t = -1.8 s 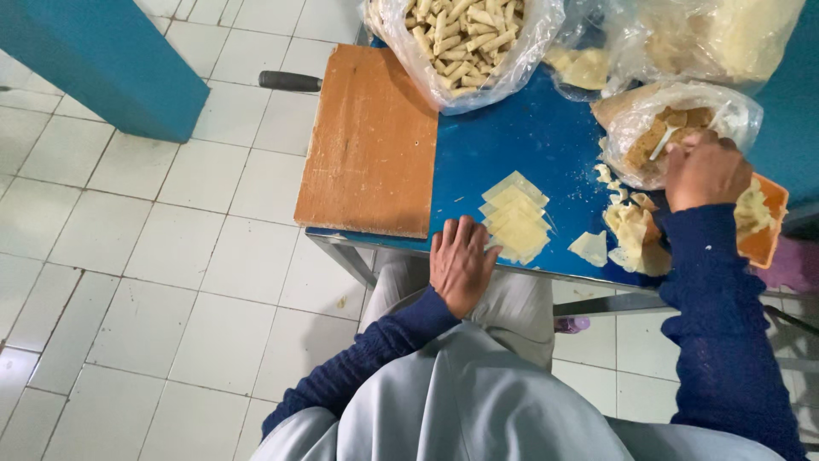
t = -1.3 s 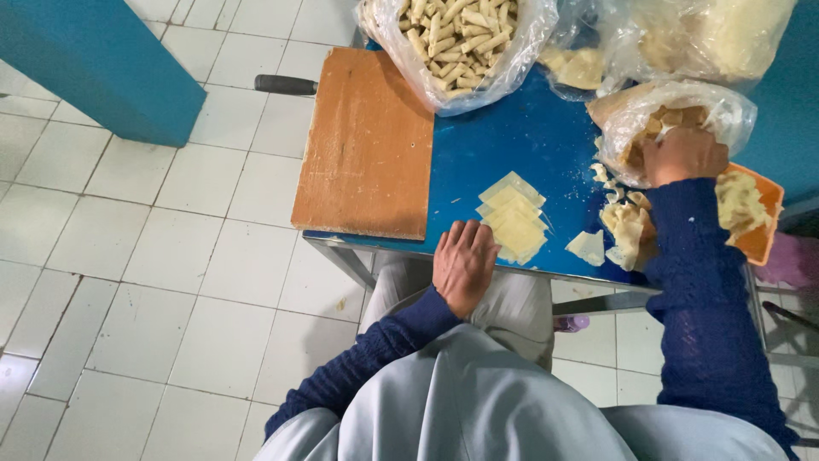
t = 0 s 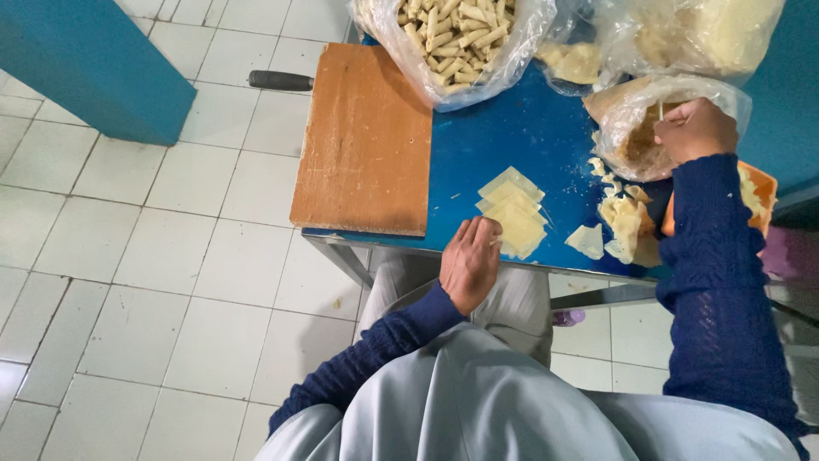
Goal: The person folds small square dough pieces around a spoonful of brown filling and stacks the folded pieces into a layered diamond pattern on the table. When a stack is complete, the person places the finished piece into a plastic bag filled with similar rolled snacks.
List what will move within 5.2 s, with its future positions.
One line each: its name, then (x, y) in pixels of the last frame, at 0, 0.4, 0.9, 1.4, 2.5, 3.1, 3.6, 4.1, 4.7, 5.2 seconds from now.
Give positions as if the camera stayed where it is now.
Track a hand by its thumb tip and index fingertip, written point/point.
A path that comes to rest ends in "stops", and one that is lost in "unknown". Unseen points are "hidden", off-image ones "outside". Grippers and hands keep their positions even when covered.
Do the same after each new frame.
white plastic spoon: (660, 113) (659, 153) (653, 161) (648, 160) (535, 237) (615, 186) (662, 147) stops
right hand: (646, 119)/(659, 119) (670, 165)/(671, 167) (673, 185)/(674, 183) (672, 183)/(671, 183) (574, 244)/(571, 238) (655, 222)/(656, 221) (626, 191)/(620, 185) (529, 257)/(541, 234) (524, 234)/(529, 224) (517, 241)/(517, 230)

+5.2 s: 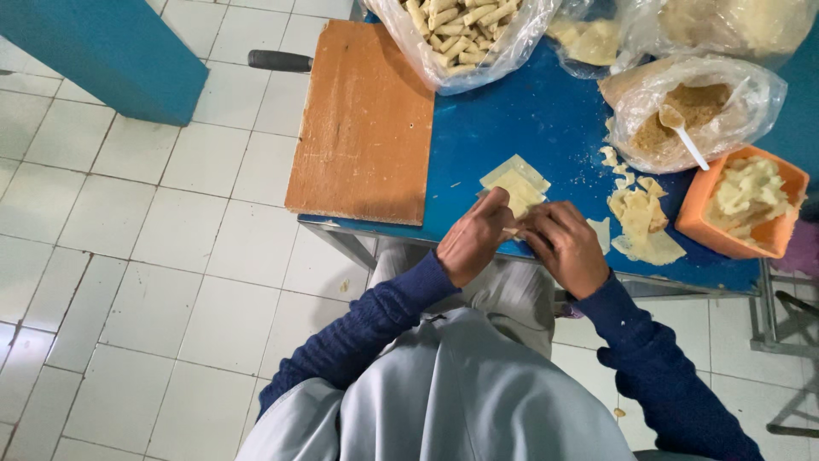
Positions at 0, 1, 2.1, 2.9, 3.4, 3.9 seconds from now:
white plastic spoon: (683, 136) (683, 136) (684, 131) (663, 148) (678, 141) (567, 208)
left hand: (510, 238)/(508, 226) (495, 239)/(503, 217) (507, 254)/(519, 225) (498, 224)/(483, 208) (499, 225)/(485, 211) (495, 224)/(494, 208)
right hand: (524, 231)/(524, 220) (535, 232)/(517, 205) (701, 121)/(713, 119) (677, 160)/(676, 158) (695, 164)/(694, 159) (598, 230)/(586, 217)

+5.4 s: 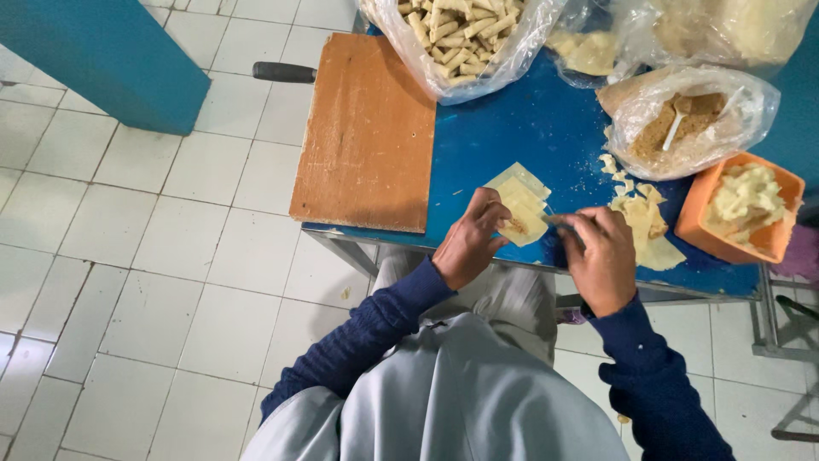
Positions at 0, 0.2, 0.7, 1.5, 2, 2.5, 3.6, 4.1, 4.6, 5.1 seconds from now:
square dough wrapper: (522, 222) (522, 222) (522, 222) (520, 224) (518, 222) (517, 215) (515, 215) (519, 209) (515, 197) (521, 185)
left hand: (504, 243)/(508, 218) (504, 242)/(510, 218) (505, 241)/(511, 217) (517, 256)/(513, 222) (510, 217)/(511, 214) (504, 225)/(505, 221) (507, 219)/(509, 212) (508, 215)/(510, 206) (502, 246)/(508, 225) (504, 247)/(509, 225)
right hand: (561, 230)/(556, 219) (545, 233)/(549, 222) (544, 229)/(550, 224) (534, 235)/(533, 227) (530, 223)/(526, 216) (520, 233)/(521, 223) (520, 220)/(520, 210) (537, 229)/(529, 209) (542, 201)/(514, 172) (527, 192)/(530, 155)

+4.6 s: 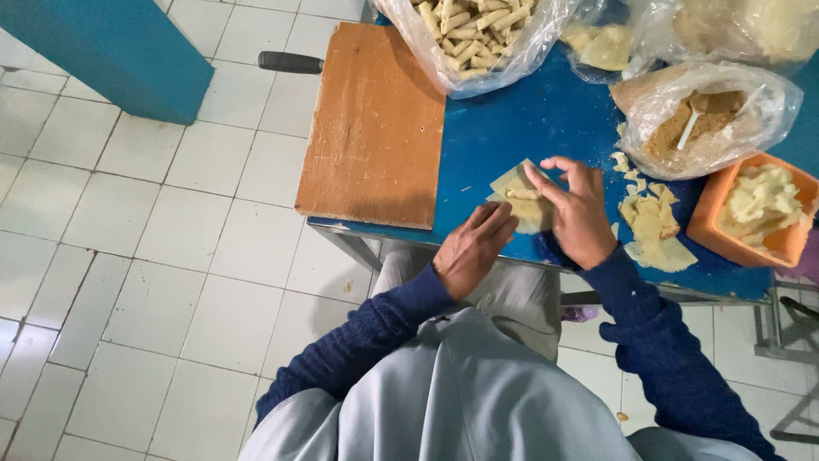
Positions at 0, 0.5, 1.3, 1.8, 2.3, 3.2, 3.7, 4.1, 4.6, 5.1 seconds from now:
white plastic spoon: (691, 123) (691, 123) (691, 123) (691, 123) (691, 122) (692, 120) (690, 128) (672, 148) (684, 151) (674, 149)
square dough wrapper: (522, 193) (529, 182) (526, 213) (542, 225) hidden hidden hidden hidden hidden hidden
left hand: (508, 243)/(515, 222) (510, 244)/(515, 222) (524, 219)/(529, 207) (528, 230)/(529, 205) (499, 214)/(489, 182) (505, 220)/(493, 202) (508, 219)/(505, 207) stops
right hand: (550, 199)/(522, 168) (535, 188)/(539, 152) (542, 231)/(541, 213) (543, 235)/(558, 212) (620, 58)/(612, 18) (673, 130)/(706, 110) (696, 148)/(703, 142) (678, 161)/(685, 162) (691, 176)/(698, 177) (686, 174)/(684, 178)

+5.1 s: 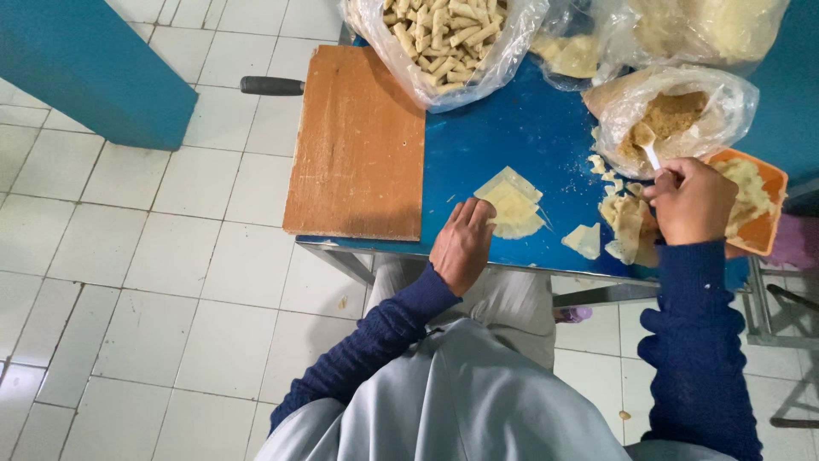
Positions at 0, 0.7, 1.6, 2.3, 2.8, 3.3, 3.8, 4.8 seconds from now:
white plastic spoon: (649, 149) (542, 220) (592, 195) (650, 142) stops
left hand: (490, 228)/(490, 216) (489, 223)/(486, 204) (501, 231)/(501, 208) (498, 225)/(502, 212) (506, 236)/(508, 216) (499, 212)/(504, 210) (501, 205)/(501, 207) (490, 219)/(503, 211)
right hand: (663, 172)/(661, 176) (580, 240)/(568, 229) (624, 220)/(620, 208) (530, 249)/(548, 232) (525, 227)/(525, 217) (521, 214)/(520, 205) (519, 212)/(519, 202) (512, 212)/(519, 205)

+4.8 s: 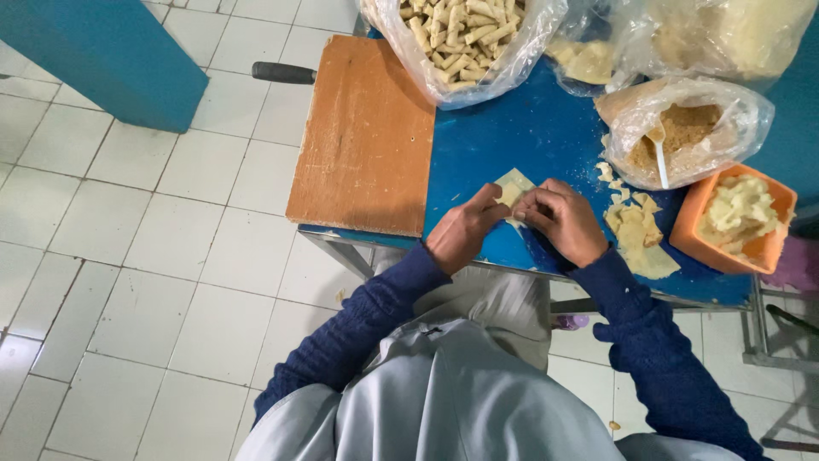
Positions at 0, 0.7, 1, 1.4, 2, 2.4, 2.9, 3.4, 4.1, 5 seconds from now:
left hand: (493, 221)/(507, 214) (488, 233)/(501, 224) (484, 232)/(503, 218) (480, 236)/(502, 218) (479, 238)/(501, 218) (505, 221)/(503, 214) (504, 218)/(510, 210) (497, 224)/(495, 200) (497, 229)/(495, 210) (494, 217)/(492, 207)
right hand: (516, 215)/(523, 209) (516, 213)/(521, 209) (515, 212)/(521, 207) (514, 213)/(520, 208) (515, 211)/(519, 208) (517, 211)/(519, 207) (523, 220)/(523, 207) (538, 203)/(516, 162) (619, 81)/(616, 49) (679, 194)/(677, 186)

